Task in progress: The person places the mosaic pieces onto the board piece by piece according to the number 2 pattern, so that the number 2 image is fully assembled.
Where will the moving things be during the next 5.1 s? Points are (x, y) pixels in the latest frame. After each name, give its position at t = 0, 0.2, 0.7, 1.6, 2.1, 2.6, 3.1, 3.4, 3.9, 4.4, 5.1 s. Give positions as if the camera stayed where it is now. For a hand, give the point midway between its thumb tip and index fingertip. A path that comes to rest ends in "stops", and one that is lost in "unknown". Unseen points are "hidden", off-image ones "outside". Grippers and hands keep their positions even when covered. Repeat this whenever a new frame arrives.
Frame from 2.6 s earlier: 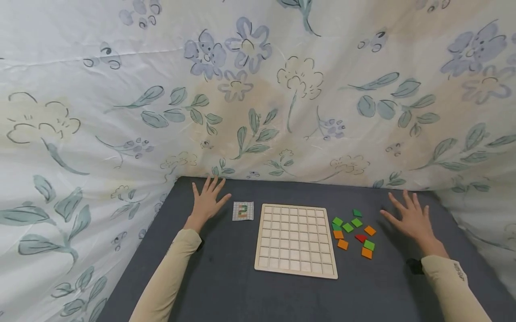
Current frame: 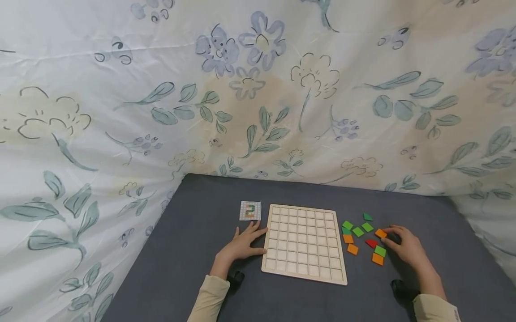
orange square tile: (381, 233) (379, 232) (366, 223) (330, 220) (315, 219) (302, 217) (295, 218) stops
right hand: (385, 236) (383, 234) (370, 226) (334, 221) (319, 220) (305, 218) (299, 218) (297, 219) (297, 219) (306, 216) (325, 216)

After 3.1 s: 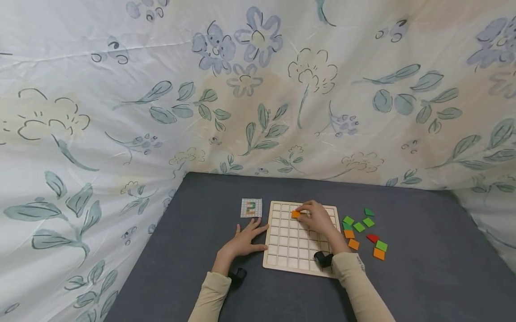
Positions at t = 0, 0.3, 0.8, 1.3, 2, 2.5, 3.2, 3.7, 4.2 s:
right hand: (299, 215) (297, 216) (297, 216) (306, 212) (326, 213) (340, 212) (356, 217) stops

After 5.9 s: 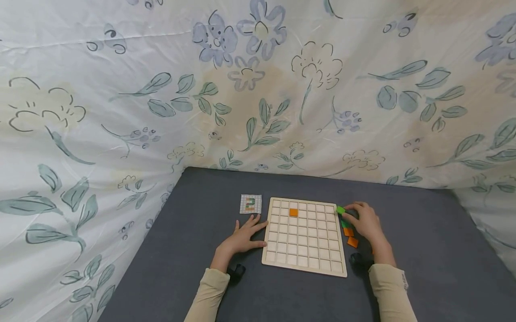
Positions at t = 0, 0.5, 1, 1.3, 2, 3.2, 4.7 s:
light green square tile: (340, 210) (328, 210) (317, 210) (312, 211) (304, 213) stops
right hand: (347, 212) (334, 210) (323, 212) (317, 213) (309, 214) (309, 213) (354, 211)

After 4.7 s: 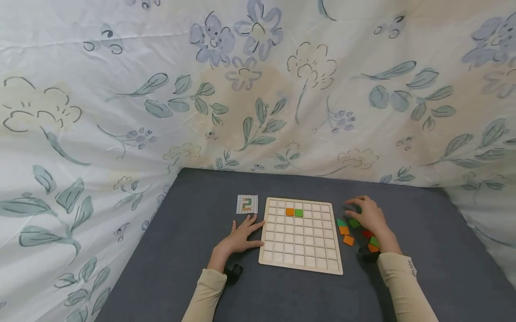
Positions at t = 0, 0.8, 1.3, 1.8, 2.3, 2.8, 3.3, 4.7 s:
dark green cut-corner tile: (360, 209) (360, 209) (362, 208) (360, 207) (345, 202) (330, 204) (321, 205) (308, 213)
right hand: (349, 209) (365, 209) (365, 209) (363, 209) (349, 204) (333, 206) (323, 208) (308, 214)

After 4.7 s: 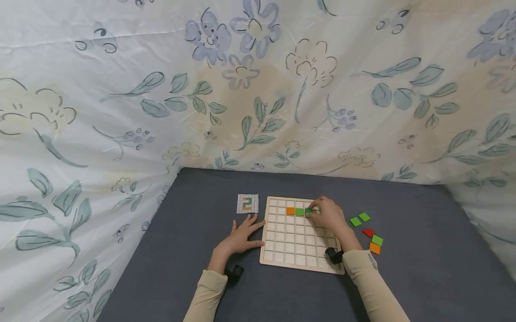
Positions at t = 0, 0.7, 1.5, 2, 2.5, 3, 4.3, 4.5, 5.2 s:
light green square tile: (364, 216) (364, 216) (364, 216) (364, 216) (364, 216) (364, 216) (364, 215) (364, 215) (352, 215)
right hand: (309, 213) (308, 214) (315, 211) (329, 209) (343, 210) (357, 212) (371, 219) (371, 219) (359, 217)

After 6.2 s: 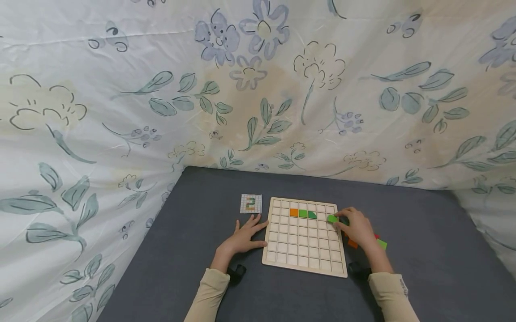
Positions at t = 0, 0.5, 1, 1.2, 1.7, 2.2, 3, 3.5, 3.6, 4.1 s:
light green square tile: (332, 218) (323, 220) (317, 222) (315, 222) stops
right hand: (337, 220) (328, 222) (321, 223) (319, 223) stops

